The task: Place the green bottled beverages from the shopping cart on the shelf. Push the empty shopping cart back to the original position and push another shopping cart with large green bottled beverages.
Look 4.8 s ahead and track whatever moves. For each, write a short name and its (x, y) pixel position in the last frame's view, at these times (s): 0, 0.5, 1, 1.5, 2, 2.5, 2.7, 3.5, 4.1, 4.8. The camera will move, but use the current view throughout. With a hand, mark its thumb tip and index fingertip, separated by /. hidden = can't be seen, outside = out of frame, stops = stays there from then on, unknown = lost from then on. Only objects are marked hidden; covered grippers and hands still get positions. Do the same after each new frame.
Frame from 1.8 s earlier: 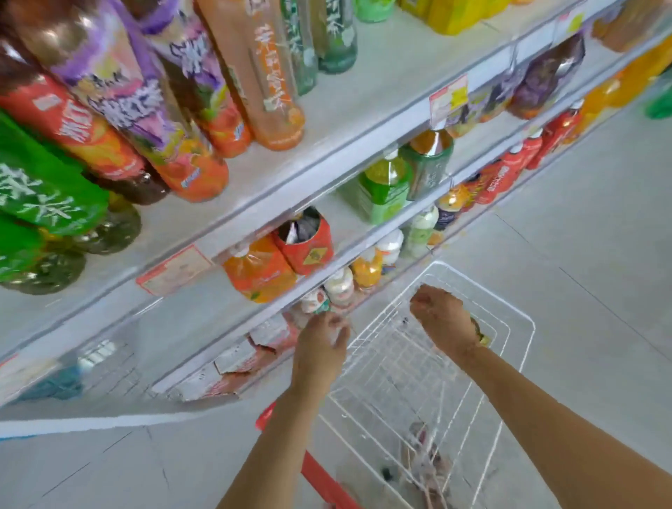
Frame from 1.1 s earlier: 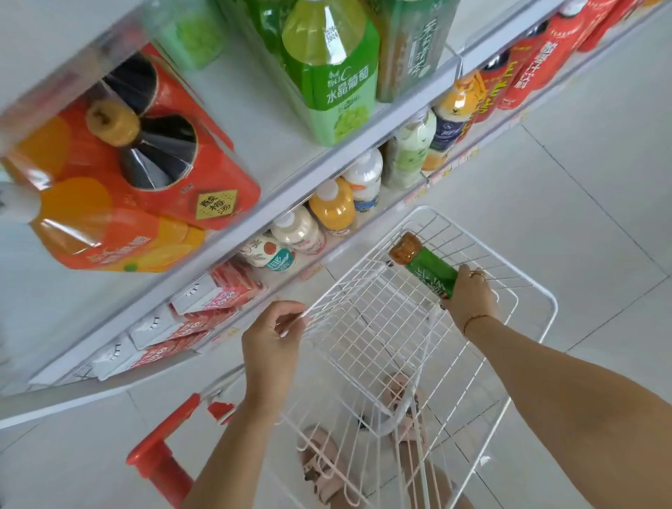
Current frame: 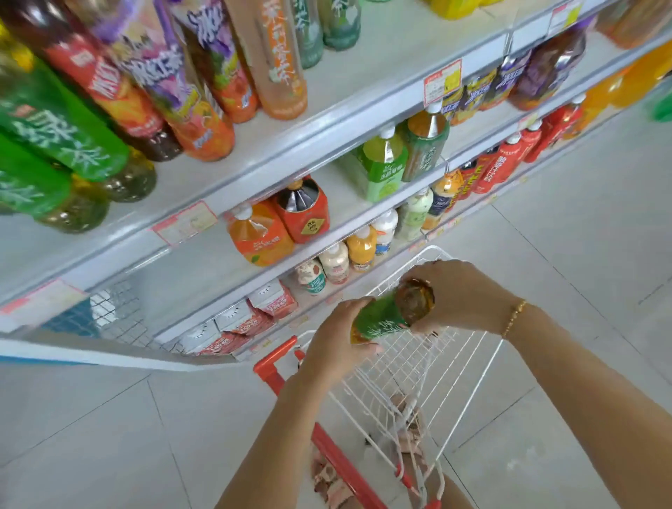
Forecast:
small green tea bottle: (388, 314) (69, 303) outside outside outside outside outside hidden hidden hidden
white wire shopping cart with red handle: (404, 373) (404, 373) (404, 373) (404, 373) (404, 373) (400, 352) (403, 344) (362, 435) outside outside
left hand: (380, 346)/(372, 299) (178, 330)/(134, 287) outside outside (7, 261)/outside (311, 446)/(307, 405) (317, 448)/(309, 415) outside outside outside
right hand: (411, 332)/(403, 291) (164, 288)/(163, 217) (201, 200)/(199, 167) (196, 210)/(193, 163) (189, 220)/(190, 160) (294, 335)/(314, 341) (335, 435)/(348, 430) outside outside outside

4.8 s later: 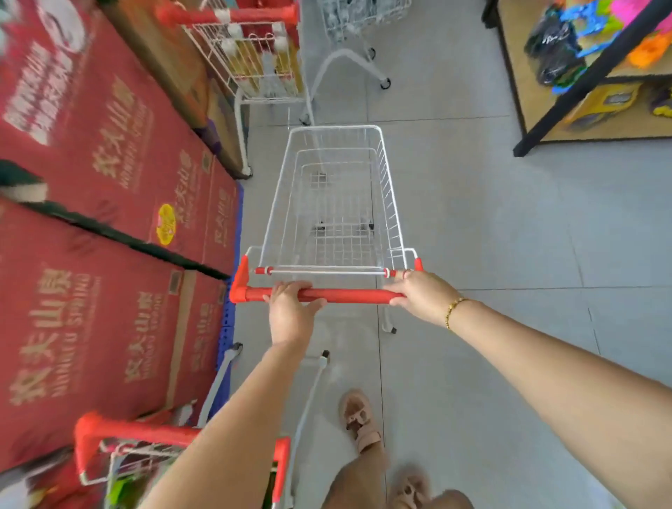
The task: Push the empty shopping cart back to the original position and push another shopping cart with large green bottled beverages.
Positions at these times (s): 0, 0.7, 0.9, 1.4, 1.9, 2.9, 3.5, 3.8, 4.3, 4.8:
white wire shopping cart with red handle: (331, 210) (233, 127) (228, 103) (225, 103) (187, 241) (187, 241) (187, 241) hidden hidden hidden
white wire shopping cart with red handle: (178, 467) (178, 467) (178, 467) (178, 467) (178, 467) outside outside outside outside outside
left hand: (324, 300)/(312, 285) (239, 200)/(195, 191) (236, 172)/(194, 165) (224, 169)/(194, 159) (119, 405)/(135, 409) (242, 443)/(255, 453) (331, 425)/(343, 432) (395, 492)/(400, 501) outside outside
right hand: (389, 295)/(383, 290) (273, 193)/(275, 195) (270, 162)/(272, 166) (263, 167)/(268, 170) (143, 308)/(134, 304) (152, 426)/(149, 436) (243, 417)/(233, 434) (296, 475)/(289, 502) outside outside

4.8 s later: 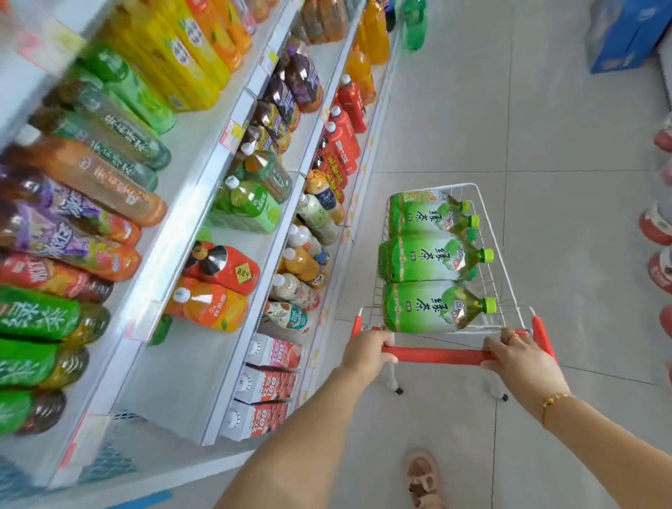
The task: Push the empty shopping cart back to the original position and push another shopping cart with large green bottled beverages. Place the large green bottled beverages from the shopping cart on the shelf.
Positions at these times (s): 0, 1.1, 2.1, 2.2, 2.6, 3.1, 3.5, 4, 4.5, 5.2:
white wire shopping cart with red handle: (443, 273) (405, 120) (453, 23) (456, 17) (468, 5) stops
large green tea bottle: (430, 257) (430, 257) (430, 257) (430, 257) outside outside outside outside (352, 2) (318, 9)
large green tea bottle: (435, 306) (435, 306) (435, 306) (435, 306) outside outside outside outside outside outside
left hand: (396, 359)/(392, 349) (366, 153)/(367, 150) (433, 28)/(430, 31) (441, 15)/(437, 19) outside outside outside outside (358, 27)/(344, 25) (316, 14)/(297, 36)
right hand: (480, 359)/(485, 351) (425, 137)/(429, 137) (485, 11)/(486, 11) (492, 0)/(491, 1) outside outside outside outside outside (357, 2)/outside

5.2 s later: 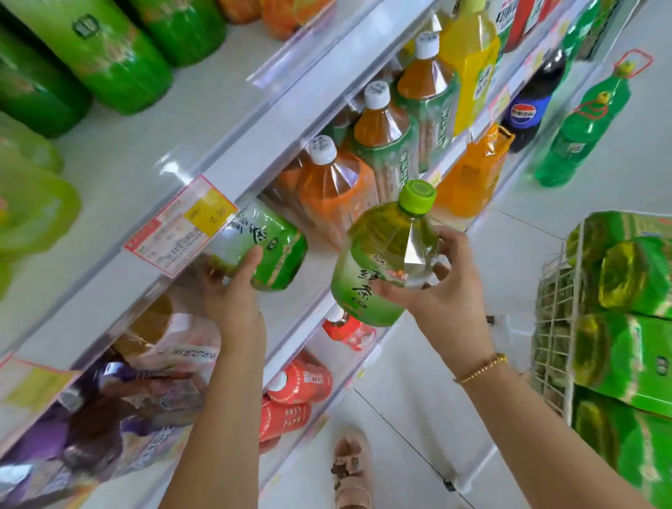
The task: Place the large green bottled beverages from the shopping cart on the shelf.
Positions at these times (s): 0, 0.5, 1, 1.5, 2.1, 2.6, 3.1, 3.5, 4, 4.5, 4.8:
large green tea bottle: (260, 245) (260, 218) (251, 210) (260, 214) stops
large green tea bottle: (386, 260) (341, 256) (318, 249) (243, 270) (217, 264) (196, 243) (196, 238) (206, 240) (219, 243) stops
large green tea bottle: (638, 278) (638, 278) (638, 278) (638, 278) (638, 278) (638, 278) (638, 278) (638, 278) (638, 278) outside outside
large green tea bottle: (630, 360) (630, 360) (630, 360) (630, 360) (630, 360) (630, 360) (630, 360) (630, 360) (630, 360) (607, 362) (603, 362)
left hand: (259, 241)/(220, 241) (268, 242)/(242, 236) (254, 233)/(241, 234) (275, 305)/(238, 282) (279, 305)/(234, 274) (251, 268)/(207, 245) (242, 261)/(204, 246) (362, 295)/(363, 272) outside outside outside
right hand: (371, 289)/(418, 232) (326, 290)/(366, 233) (306, 283)/(339, 219) (250, 297)/(255, 231) (281, 262)/(274, 250) (305, 272)/(301, 260) (306, 271)/(303, 257) (391, 263)/(390, 263) outside outside outside

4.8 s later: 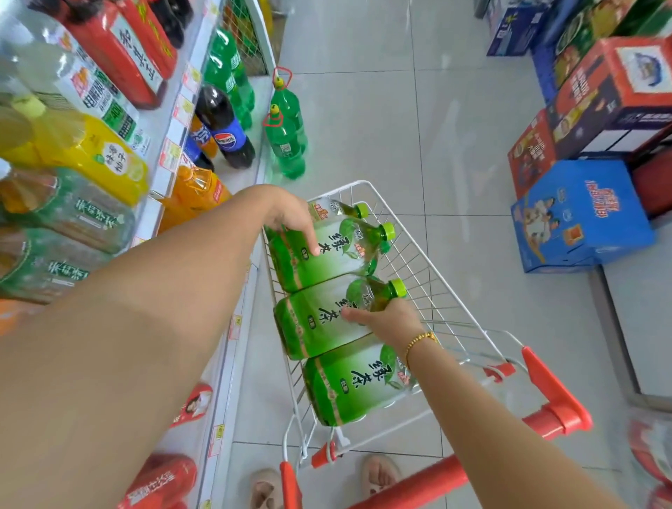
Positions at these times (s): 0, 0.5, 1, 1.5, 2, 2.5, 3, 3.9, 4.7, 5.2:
large green tea bottle: (328, 250) (315, 254) (291, 251) (52, 386) outside outside outside outside outside outside
large green tea bottle: (334, 313) (333, 316) (329, 309) (235, 315) outside outside outside outside outside outside
left hand: (315, 259)/(316, 249) (308, 265)/(309, 255) (292, 275)/(284, 239) (104, 422)/(8, 413) outside outside outside outside outside (45, 422)/(62, 438)
right hand: (339, 310)/(375, 319) (335, 312)/(373, 301) (321, 313)/(365, 280) (224, 358)/(245, 270) outside outside outside outside (78, 423)/(49, 416) (65, 409)/(84, 409)

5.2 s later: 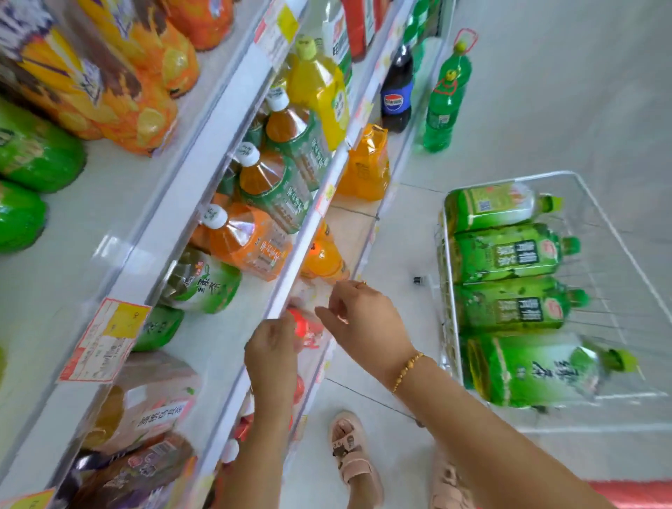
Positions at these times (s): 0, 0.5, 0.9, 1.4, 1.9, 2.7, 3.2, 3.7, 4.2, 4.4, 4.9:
large green tea bottle: (546, 369) (527, 367) (504, 356) (505, 301) (305, 322) (356, 270) (378, 264) (392, 262) (378, 271) (366, 282) (231, 333)
large green tea bottle: (496, 206) (496, 206) (496, 206) (496, 206) (496, 206) (491, 207) (493, 213) (466, 217) (444, 213) (435, 213) (335, 261)
left hand: (289, 312)/(297, 328) (572, 396)/(551, 342) (563, 384)/(529, 332) (569, 340)/(506, 297) (340, 354)/(288, 321) (393, 285)/(343, 254) (416, 270)/(371, 247) (432, 263)/(385, 246) (420, 271)/(370, 256) (407, 287)/(356, 268) (268, 340)/(203, 347)
right hand: (318, 308)/(332, 313) (619, 377)/(649, 393) (589, 366)/(587, 354) (569, 321)/(574, 281) (351, 333)/(346, 297) (537, 212)/(541, 208) (540, 218)/(551, 182) (505, 206)/(512, 179) (464, 231)/(465, 180) (455, 227)/(461, 172) (343, 293)/(351, 219)

